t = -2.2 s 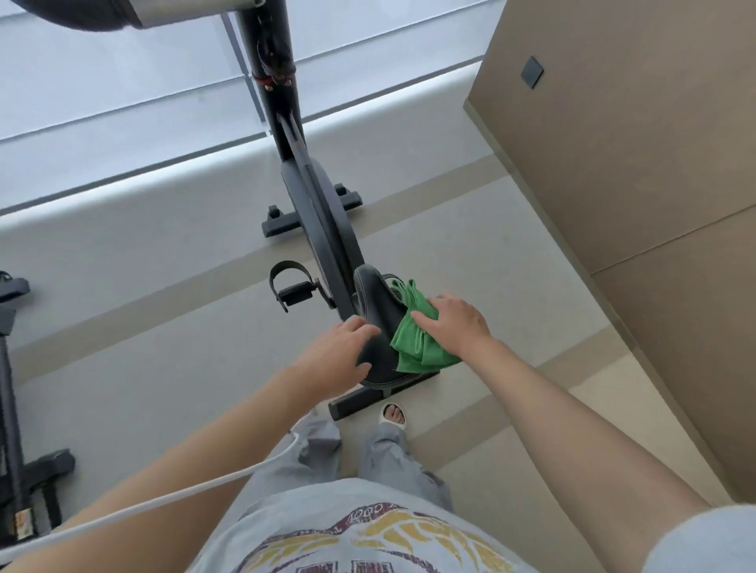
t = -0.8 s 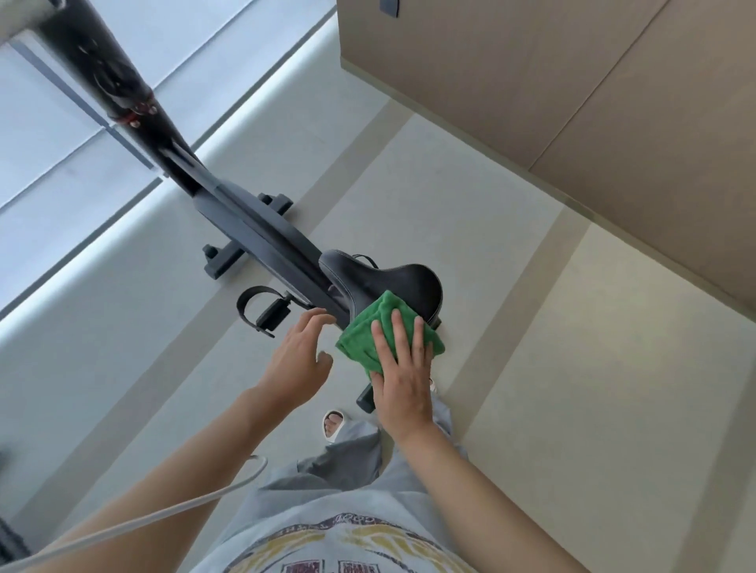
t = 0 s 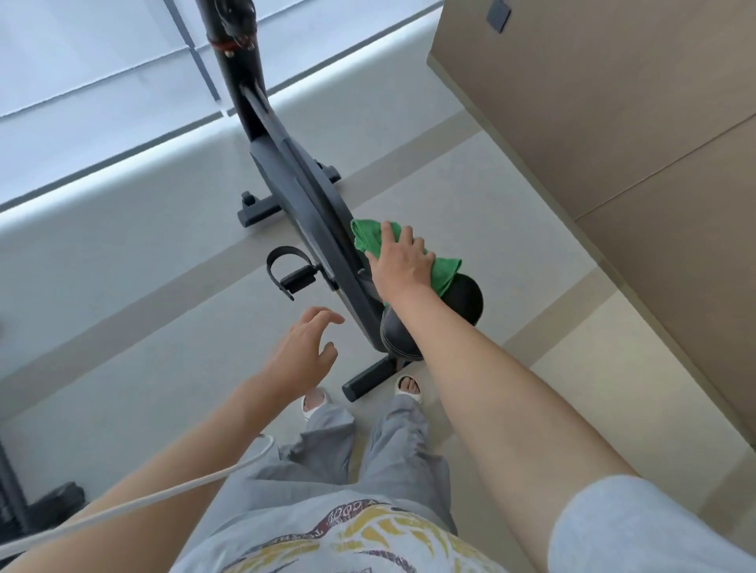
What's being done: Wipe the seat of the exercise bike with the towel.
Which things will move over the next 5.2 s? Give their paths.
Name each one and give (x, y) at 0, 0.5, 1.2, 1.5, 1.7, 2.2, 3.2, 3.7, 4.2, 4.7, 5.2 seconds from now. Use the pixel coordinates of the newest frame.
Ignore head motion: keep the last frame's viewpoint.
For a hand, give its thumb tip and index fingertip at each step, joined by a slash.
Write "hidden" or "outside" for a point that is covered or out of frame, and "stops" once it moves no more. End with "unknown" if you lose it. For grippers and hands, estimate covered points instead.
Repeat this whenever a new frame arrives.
green towel: (404, 254) (415, 295) (390, 259) (374, 254) (391, 265) (367, 252) (430, 267) (455, 315) (404, 309) (453, 307) (413, 259)
left hand: (328, 343)/(341, 322) (331, 338)/(343, 324) (335, 321)/(348, 315) (342, 332)/(356, 326) (345, 336)/(364, 329) (336, 332)/(352, 326) (400, 360)/(405, 317) (396, 365)/(397, 333) (368, 384)/(368, 365) (392, 353)/(399, 330) (412, 386)/(416, 327)
right hand: (370, 253)/(389, 225) (385, 310)/(405, 262) (372, 255)/(367, 253) (366, 256)/(365, 252) (379, 285)/(366, 249) (372, 258)/(368, 255) (411, 247)/(420, 257) (452, 352)/(428, 310) (380, 352)/(381, 341) (436, 333)/(424, 287) (406, 249)/(414, 257)

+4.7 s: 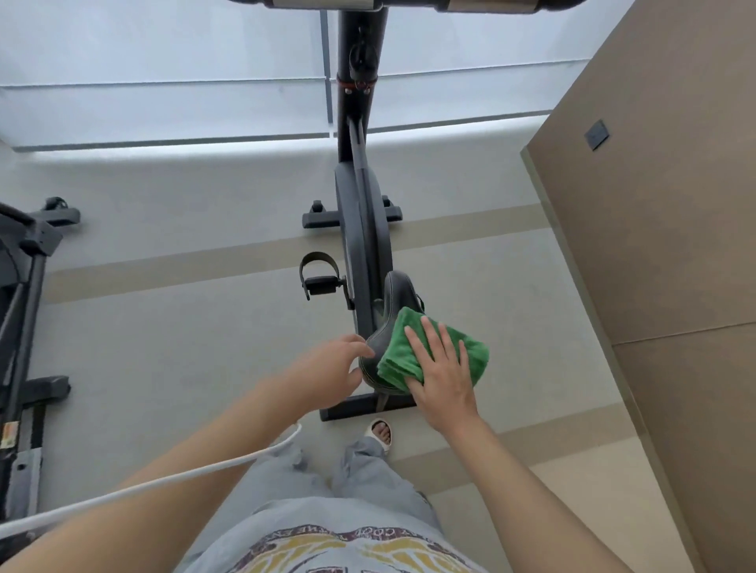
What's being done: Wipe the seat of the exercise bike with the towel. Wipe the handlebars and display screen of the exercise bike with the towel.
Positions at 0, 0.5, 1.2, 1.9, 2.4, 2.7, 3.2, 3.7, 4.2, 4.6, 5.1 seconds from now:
green towel: (430, 354) (416, 301) (431, 327) (298, 294) (263, 181) (255, 82) outside outside outside outside outside
left hand: (355, 366)/(372, 351) (361, 406)/(390, 358) (364, 407)/(389, 362) (217, 291)/(246, 274) (162, 188)/(189, 163) (176, 85)/(196, 51) outside outside outside outside outside
right hand: (404, 371)/(412, 326) (412, 289)/(419, 300) (418, 321)/(428, 308) (307, 314)/(309, 278) (278, 203)/(277, 155) (276, 117)/(266, 46) outside outside outside outside outside

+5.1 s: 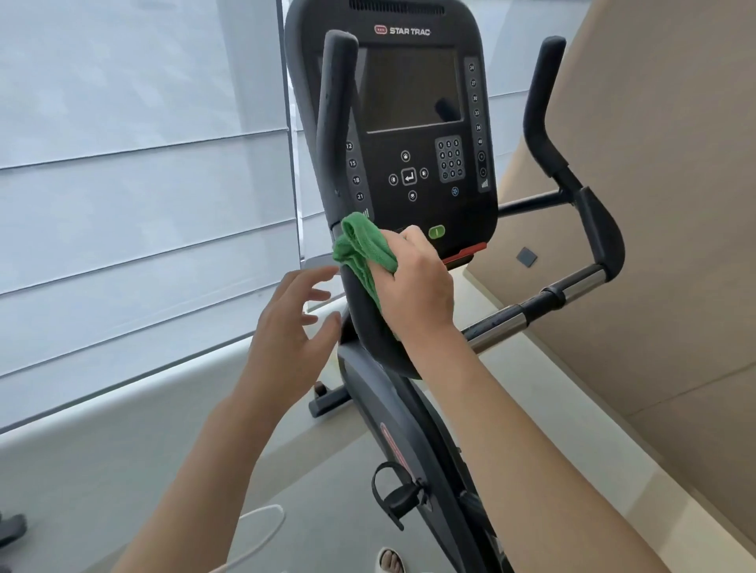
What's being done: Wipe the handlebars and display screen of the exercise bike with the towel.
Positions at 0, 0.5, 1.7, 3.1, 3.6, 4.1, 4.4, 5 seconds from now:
green towel: (366, 254) (401, 333) (408, 335) (430, 395) (376, 336) (351, 261) (356, 303) (349, 275)
left hand: (333, 313)/(342, 271) (361, 333)/(370, 302) (380, 353)/(373, 286) (376, 352)/(363, 276) (329, 347)/(308, 285) (289, 333)/(288, 290) (278, 341)/(284, 304) (257, 327)/(268, 300)
right hand: (374, 250)/(375, 234) (416, 336)/(408, 297) (407, 347)/(424, 296) (437, 407)/(436, 350) (367, 360)/(356, 303) (338, 264)/(322, 239) (357, 323)/(334, 276) (329, 263)/(323, 243)

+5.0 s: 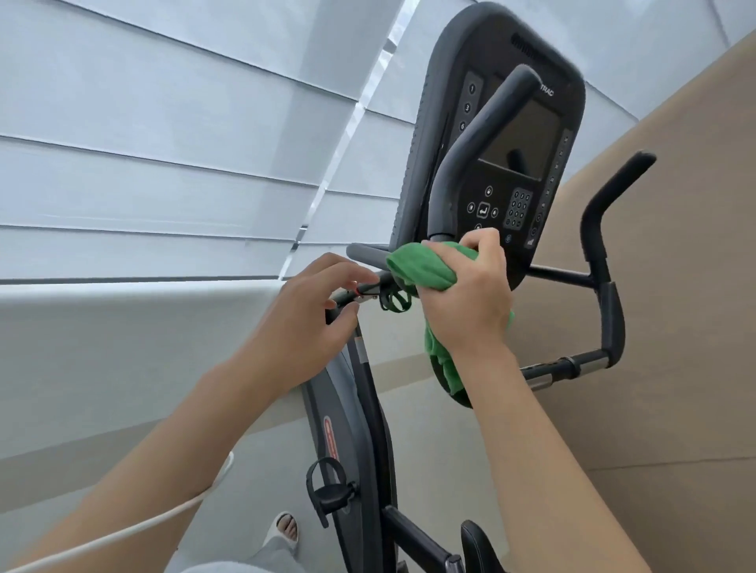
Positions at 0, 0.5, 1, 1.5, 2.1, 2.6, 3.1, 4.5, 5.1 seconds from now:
green towel: (439, 287) (475, 332) (478, 316) (476, 318) (481, 314) (476, 280) (483, 319) (476, 293) (529, 223)
left hand: (348, 305)/(376, 285) (420, 293)/(451, 280) (453, 283)/(468, 275) (439, 277)/(465, 269) (444, 296)/(461, 279) (435, 316)/(446, 286) (438, 314)/(444, 290) (436, 315)/(437, 300) (439, 252)/(457, 247)
right hand: (425, 268)/(425, 247) (492, 350)/(492, 288) (456, 301)/(468, 288) (460, 303)/(472, 294) (471, 301)/(465, 304) (477, 255)/(449, 277) (475, 322)/(470, 301) (472, 304)/(473, 287) (534, 229)/(549, 186)

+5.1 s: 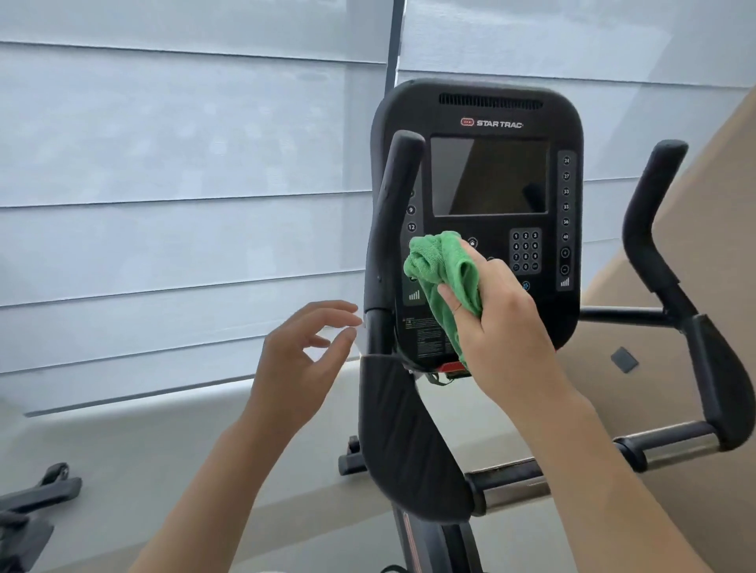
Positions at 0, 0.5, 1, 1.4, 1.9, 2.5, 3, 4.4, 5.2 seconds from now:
green towel: (445, 281) (422, 110) (396, 153) (392, 145) (394, 141) (388, 168) (380, 185) (367, 210) (387, 207)
left hand: (349, 334)/(361, 326) (360, 262)/(365, 243) (365, 262)/(363, 242) (364, 262)/(359, 244) (363, 262)/(358, 254) (358, 270)/(355, 269) (340, 268)/(337, 266) (314, 265)/(310, 266) (299, 265)/(297, 268)
right hand: (450, 287)/(459, 236) (422, 129)/(443, 66) (360, 157)/(376, 146) (377, 139)/(386, 137) (363, 127)/(381, 136) (395, 198)/(380, 137) (372, 223)/(369, 175) (360, 227)/(365, 189) (361, 213)/(362, 201)

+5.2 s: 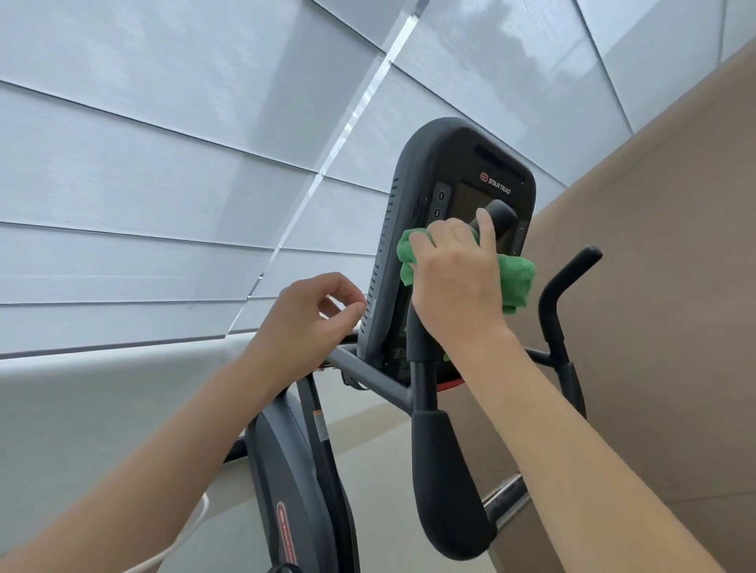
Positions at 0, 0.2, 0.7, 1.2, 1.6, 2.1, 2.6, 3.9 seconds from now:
green towel: (463, 267) (457, 312) (478, 246) (442, 292) (530, 231) (480, 261) (448, 349) (456, 330)
left hand: (359, 304)/(363, 311) (345, 304)/(347, 309) (360, 304)/(362, 306) (355, 302)/(359, 302) (431, 325)/(441, 312) (429, 342)/(421, 338) (422, 340)/(415, 340) (430, 341)/(422, 341)
right hand: (432, 262)/(426, 246) (389, 333)/(389, 332) (457, 241)/(457, 238) (424, 290)/(411, 284) (534, 225)/(544, 192) (486, 253)/(500, 221) (451, 324)/(449, 302) (439, 281)/(447, 295)

